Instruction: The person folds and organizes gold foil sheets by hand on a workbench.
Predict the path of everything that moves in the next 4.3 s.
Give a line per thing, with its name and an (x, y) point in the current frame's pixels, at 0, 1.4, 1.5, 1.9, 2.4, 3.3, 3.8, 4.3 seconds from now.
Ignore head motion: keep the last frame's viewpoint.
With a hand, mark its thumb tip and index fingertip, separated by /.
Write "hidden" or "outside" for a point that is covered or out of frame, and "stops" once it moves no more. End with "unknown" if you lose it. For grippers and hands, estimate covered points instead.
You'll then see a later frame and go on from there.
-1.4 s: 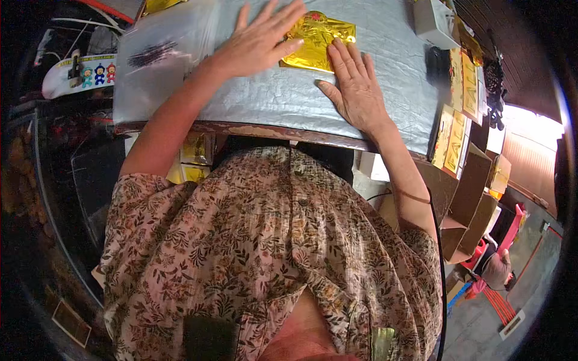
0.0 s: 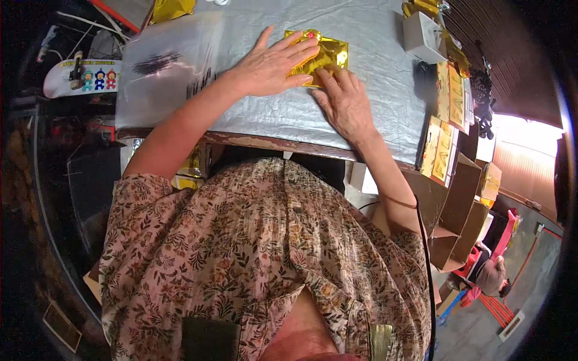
folded gold foil sheet: (318, 61) (313, 60) (314, 60) (314, 61) (321, 71) (313, 75) stops
right hand: (314, 94)/(320, 71) (311, 94)/(317, 69) (312, 94)/(318, 69) (317, 94)/(329, 65) (340, 104)/(337, 80) (336, 102)/(337, 94) (337, 98)/(339, 94) (332, 98)/(340, 95)

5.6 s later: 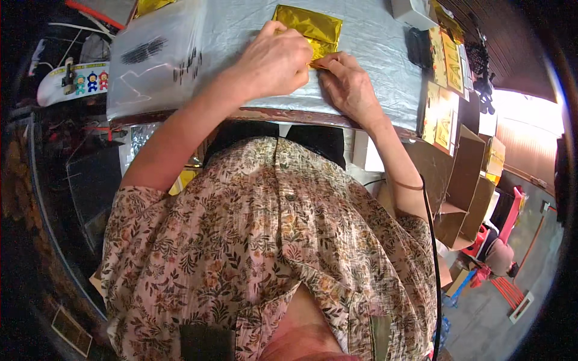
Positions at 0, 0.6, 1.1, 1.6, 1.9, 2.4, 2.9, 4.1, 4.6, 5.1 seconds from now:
folded gold foil sheet: (312, 36) (307, 43) (310, 43) (313, 48) (315, 49) (317, 48) (305, 45) (308, 45) (303, 41) (312, 38)
left hand: (303, 67)/(298, 64) (280, 65)/(276, 44) (286, 61)/(269, 60) (313, 45)/(295, 27) (312, 47)/(294, 30) (312, 42)/(294, 24) (288, 27)/(290, 5) (281, 66)/(292, 43) (288, 45)/(293, 31) (290, 25)/(302, 22)
right hand: (327, 75)/(320, 65) (332, 77)/(333, 74) (333, 78)/(336, 76) (327, 79)/(334, 77) (332, 78)/(335, 77) (333, 81)/(344, 67) (297, 93)/(312, 53) (307, 72)/(306, 58) (316, 58)/(319, 54) (338, 45)/(333, 46)

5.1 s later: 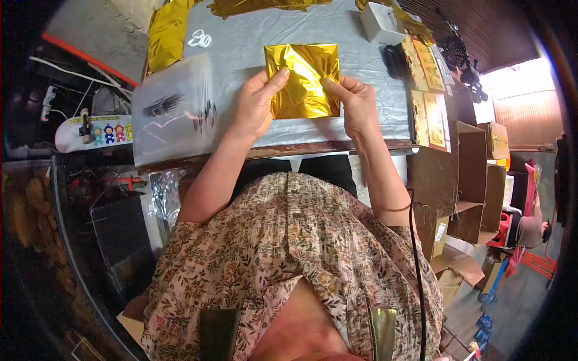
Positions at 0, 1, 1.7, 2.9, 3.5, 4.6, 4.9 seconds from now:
folded gold foil sheet: (303, 80) (314, 85) (461, 117) (482, 135) (420, 73) (341, 74) (292, 80)
cardboard backing card: hidden hidden hidden (351, 39) (305, 81) (296, 80) (288, 83)
white ribbon coil: hidden hidden hidden hidden (210, 42) (290, 74) hidden
left hand: (283, 73)/(293, 68) (279, 65)/(291, 67) (404, 90)/(405, 84) (338, 7)/(328, 5) (207, 46)/(205, 45) (274, 112)/(258, 56) (267, 118)/(254, 59)
right hand: (325, 81)/(321, 84) (347, 93)/(344, 92) (469, 139)/(466, 131) (478, 160)/(476, 147) (431, 97)/(424, 83) (369, 81)/(362, 81) (319, 76)/(319, 80)

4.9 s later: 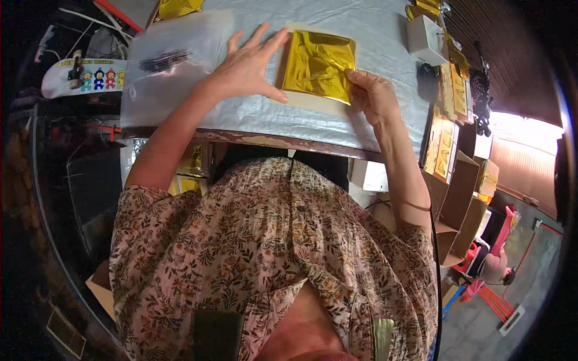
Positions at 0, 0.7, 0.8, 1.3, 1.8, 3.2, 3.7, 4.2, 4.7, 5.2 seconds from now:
folded gold foil sheet: (319, 66) (323, 71) (322, 71) (322, 74) hidden (326, 73) (322, 73) (319, 77) (348, 66) (357, 77)
cardboard backing card: (315, 68) (315, 68) (315, 68) (315, 68) (315, 68) (320, 71) (323, 71) (321, 78) (350, 68) (359, 82)
left hand: (280, 99)/(285, 31) (326, 93)/(344, 53) (325, 94)/(344, 55) (329, 96)/(342, 57) unknown
right hand: (351, 71)/(348, 75) (346, 74)/(344, 80) (345, 75)/(344, 82) (350, 74)/(356, 78) (355, 72)/(356, 70) (351, 68)/(351, 76) (347, 79)/(349, 87) (349, 82)/(348, 87) (378, 84)/(376, 90) (385, 98)/(381, 100)

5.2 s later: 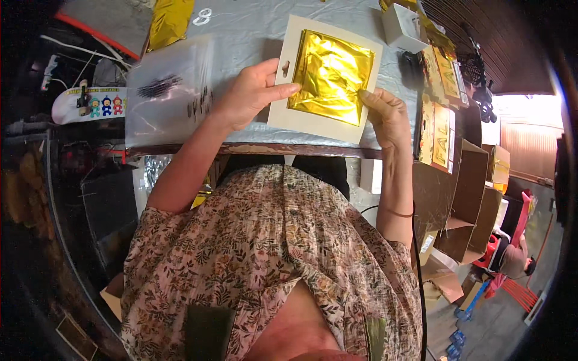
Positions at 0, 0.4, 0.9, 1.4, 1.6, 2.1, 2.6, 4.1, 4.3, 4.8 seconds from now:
folded gold foil sheet: (331, 77) (351, 93) (369, 119) (369, 122) (371, 120) (365, 118) (386, 101) (354, 126) (356, 118) (342, 116)
cardboard backing card: (325, 79) (344, 94) (363, 119) (363, 122) (365, 122) (360, 121) (367, 109) (349, 128) (352, 120) (336, 119)
small translucent straw: hidden hidden hidden hidden (435, 67) hidden hidden hidden hidden (347, 63)
left hand: (296, 88)/(300, 71) (319, 99)/(322, 88) (402, 25)/(403, 22) (405, 25)/(406, 22) (431, 61)/(430, 58) (381, 62)/(380, 52) (347, 89)/(350, 77) (325, 5)/(324, 1) (350, 22)/(348, 17) (326, 60)/(330, 54)
right hand: (364, 93)/(361, 96) (377, 111)/(376, 113) (395, 138)/(393, 138) (393, 141)/(393, 138) (396, 139)/(395, 136) (394, 136)/(391, 134) (412, 127)/(409, 124) (384, 137)/(382, 135) (385, 132)/(382, 129) (373, 128)/(370, 126)

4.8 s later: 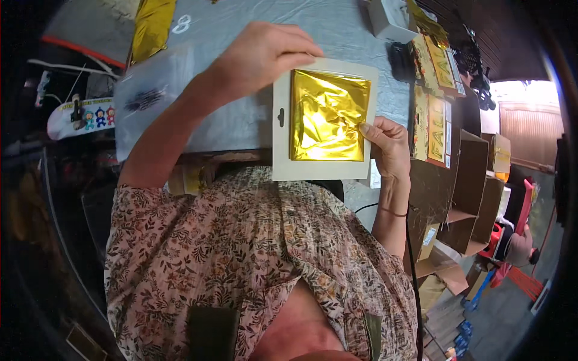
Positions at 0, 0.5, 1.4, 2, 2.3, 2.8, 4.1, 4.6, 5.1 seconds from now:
folded gold foil sheet: (330, 116) (359, 76) (346, 72) (357, 85) (353, 83) (356, 92) (340, 98) (337, 90) (331, 89)
cardboard backing card: (324, 119) (350, 82) (336, 78) (349, 88) (344, 87) (349, 97) (336, 104) (334, 95) (328, 94)
clear plastic bag with black print: hidden (159, 106) (161, 110) (159, 100) (191, 91) (232, 83) (241, 87) (243, 92) (245, 90)
left hand: (305, 61)/(311, 53) (144, 122)/(145, 112) (157, 121)/(156, 116) (154, 108)/(153, 110) (231, 59)/(223, 59) (277, 87)/(261, 76) (263, 90)/(255, 89) (283, 104)/(276, 105) (292, 105)/(280, 108)
right hand: (364, 127)/(360, 124) (389, 100)/(386, 99) (376, 93)/(374, 92) (386, 106)/(384, 105) (381, 103)/(377, 99) (384, 107)/(384, 109) (370, 105)/(371, 108) (364, 98)/(364, 101) (358, 98)/(361, 104)

